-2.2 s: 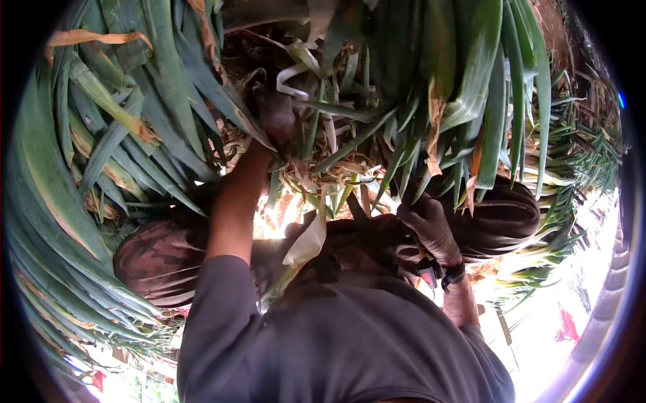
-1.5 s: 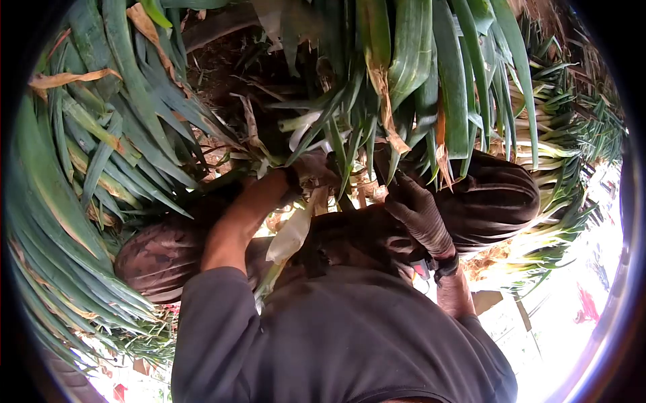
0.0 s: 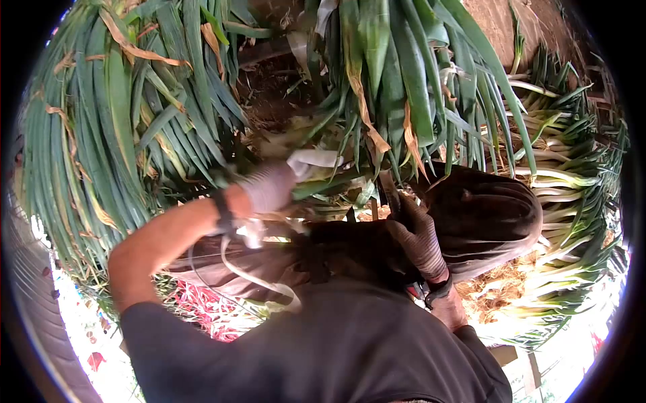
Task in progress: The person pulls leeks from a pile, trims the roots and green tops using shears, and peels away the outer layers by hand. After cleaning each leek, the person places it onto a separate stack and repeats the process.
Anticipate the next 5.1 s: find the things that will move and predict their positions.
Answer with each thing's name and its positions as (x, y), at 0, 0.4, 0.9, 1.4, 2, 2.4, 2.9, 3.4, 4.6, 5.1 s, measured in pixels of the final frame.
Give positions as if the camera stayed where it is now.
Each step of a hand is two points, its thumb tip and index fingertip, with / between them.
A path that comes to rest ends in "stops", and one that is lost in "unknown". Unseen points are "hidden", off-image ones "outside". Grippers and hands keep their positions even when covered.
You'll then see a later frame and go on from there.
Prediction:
long-nozzled hand tool: (390, 191) (389, 189) (385, 188) (377, 176) (377, 182) hidden hidden hidden (373, 183) (338, 186)
handful of green leaf scraps: hidden (328, 172) (328, 172) (328, 172) (332, 165) (337, 170) (315, 143) (289, 103) hidden hidden
left hand: (322, 182)/(318, 165) (305, 35)/outside (320, 204)/(309, 197) (327, 182)/(326, 160) (364, 169)/(350, 152) (384, 181)/(355, 157) (345, 152)/(334, 136) (302, 87)/(302, 70) (151, 104)/(158, 62) (230, 262)/(225, 261)
right hand: (391, 223)/(394, 195) (388, 218)/(392, 194) (385, 211)/(390, 187) (377, 203)/(381, 185) (374, 204)/(379, 190) (371, 199)/(375, 186) (370, 202)/(373, 187) (371, 196)/(374, 183) (376, 209)/(376, 196) (356, 222)/(355, 206)

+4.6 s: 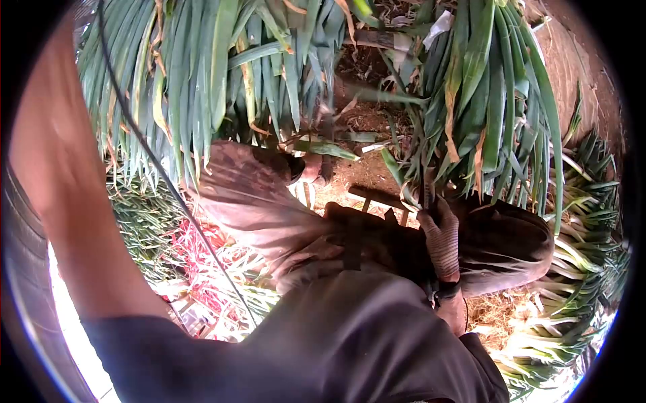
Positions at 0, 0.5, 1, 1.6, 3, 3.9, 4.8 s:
long-nozzled hand tool: (428, 189) (398, 181) hidden hidden hidden hidden hidden
left hand: (337, 21)/outside (250, 219)/(245, 217) (286, 187)/(260, 177) (296, 181)/(294, 174) (302, 156)/(296, 146) (237, 189)/(232, 190) (287, 179)/(271, 172)
right hand: (423, 213)/(426, 202) (403, 218)/(405, 204) (408, 210)/(412, 199) (396, 211)/(402, 200) (384, 210)/(392, 199) (383, 206)/(392, 197) (393, 211)/(404, 201)

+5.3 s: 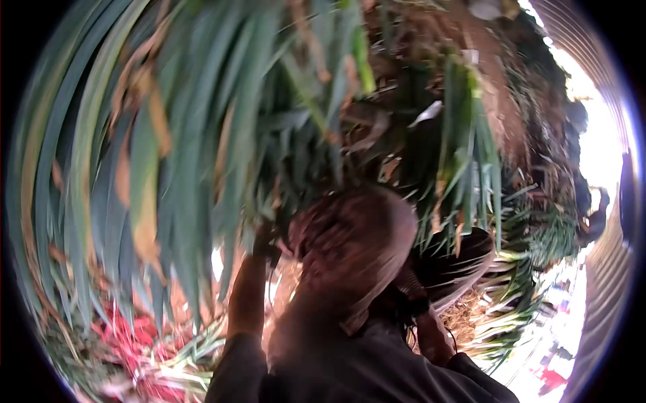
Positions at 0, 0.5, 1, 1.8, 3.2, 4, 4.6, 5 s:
long-nozzled hand tool: hidden hidden (413, 291) (460, 262) (475, 260) (491, 174) (456, 127) (440, 147)
left hand: (275, 230)/(258, 217) (270, 214)/(256, 203) (261, 207)/(249, 196) (284, 283)/(269, 249) (475, 283)/(474, 275) (432, 133)/(416, 116) (316, 136)/(303, 97) (333, 116)/(317, 98)
right hand: (379, 270)/(382, 257) (392, 293)/(388, 279) (428, 330)/(425, 310) (462, 315)/(455, 290) (436, 306)/(473, 268) (482, 214)/(474, 205) (457, 174)/(445, 159) (444, 196)/(432, 174)

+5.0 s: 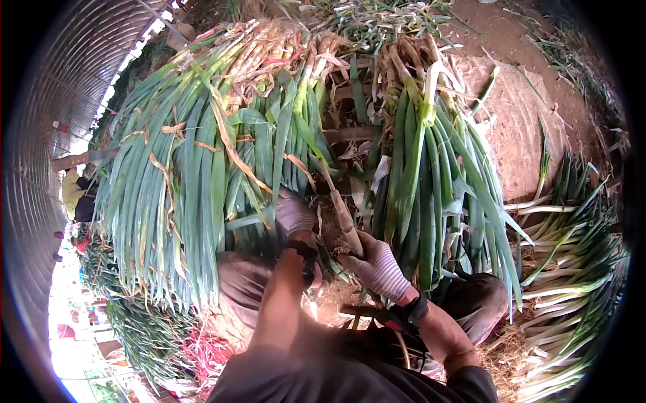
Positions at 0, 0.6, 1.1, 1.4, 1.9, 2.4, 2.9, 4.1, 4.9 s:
long-nozzled hand tool: (343, 214) (394, 196) (384, 227) (390, 252) (376, 299) (367, 285) (362, 234) (375, 289) (356, 233)
bunch of unpeeled leeks: (298, 126) (352, 185) (348, 186) (309, 156) stops
long slender leek: hidden hidden (346, 184) (327, 182) (342, 238) (330, 237) (316, 231) (319, 241) (320, 221)
left hand: (306, 200)/(284, 193) (352, 313)/(347, 295) (357, 219)/(330, 189) (337, 204)/(326, 184) (359, 253)/(343, 237) (354, 248)/(342, 237) (349, 248)/(338, 236) (355, 254)/(339, 234) (331, 198)/(325, 184)
right hand: (343, 258)/(345, 238) (380, 240)/(382, 216) (369, 270)/(379, 246) (377, 300)/(385, 277) (366, 340)/(381, 309) (360, 316)/(376, 289) (360, 264)/(376, 243) (366, 325)/(384, 297) (356, 266)/(368, 240)

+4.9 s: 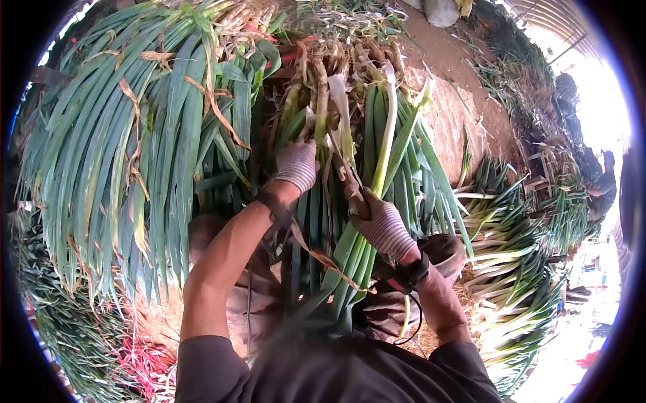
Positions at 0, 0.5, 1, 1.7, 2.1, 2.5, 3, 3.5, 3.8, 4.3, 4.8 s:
long-nozzled hand tool: (352, 188) (343, 183) (339, 137) (333, 88) (370, 116) (367, 159) (347, 190) (347, 199) (350, 188) (355, 113) (367, 116)
slender leek: (320, 136) (318, 134) (318, 129) (318, 133) (327, 140) (355, 170) (334, 154) stops
thick leek with loose sheath: hidden hidden hidden hidden hidden (314, 143) (319, 138) (321, 137) (317, 143) (317, 116) (319, 126)
left hand: (314, 160)/(310, 146) (313, 156)/(309, 149) (327, 155)/(311, 145) (329, 157)/(311, 136) (341, 165)/(326, 151) (359, 208)/(350, 192) (312, 173)/(307, 157) (316, 159)/(307, 155) (302, 128)/(293, 134) (315, 144)/(318, 140) (314, 159)/(311, 144)
right hand: (354, 219)/(361, 195) (349, 211)/(358, 195) (340, 156)/(352, 150) (332, 105)/(342, 101) (368, 143)/(376, 135) (369, 189)/(377, 171) (352, 220)/(363, 205) (353, 234)/(364, 216) (353, 216)/(365, 204) (358, 137)/(370, 135) (373, 138)/(382, 142)

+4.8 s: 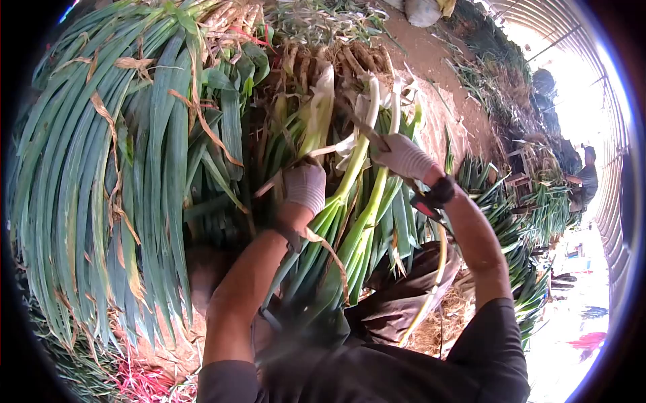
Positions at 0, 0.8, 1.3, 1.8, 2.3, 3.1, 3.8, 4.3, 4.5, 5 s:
long-nozzled hand tool: (367, 131) (378, 144) (367, 114) (406, 110) (432, 162) (409, 166) (345, 167) (343, 144) (337, 134) (342, 128)
long slender leek: (378, 189) (378, 189) (378, 189) (386, 183) (413, 199) (420, 205) (426, 184) stops
slender leek: (349, 176) (349, 176) (349, 176) (366, 174) (403, 193) (411, 198) (414, 175) stops
thick leek with loose sheath: (314, 139) (316, 145) (317, 144) (348, 148) (385, 171) (392, 176) (400, 164) stops
leek with brownish stem: hidden hidden hidden hidden (317, 121) (317, 121) (310, 108) (310, 115) (313, 122) (322, 144)
left hand: (310, 175)/(305, 159) (322, 184)/(308, 170) (318, 188)/(308, 175) (360, 194)/(345, 178) (388, 218)/(374, 200) (382, 211)/(374, 207) (298, 131)/(295, 125) (308, 144)/(296, 138) (308, 153)/(297, 145) (316, 174)/(306, 168)
right hand: (375, 154)/(382, 157) (393, 166)/(399, 160) (371, 137)/(378, 135) (409, 145)/(417, 143) (428, 188)/(437, 180) (403, 195)/(410, 185) (342, 195)/(358, 184) (337, 158)/(354, 155) (333, 152)/(349, 152) (334, 146)/(350, 147)

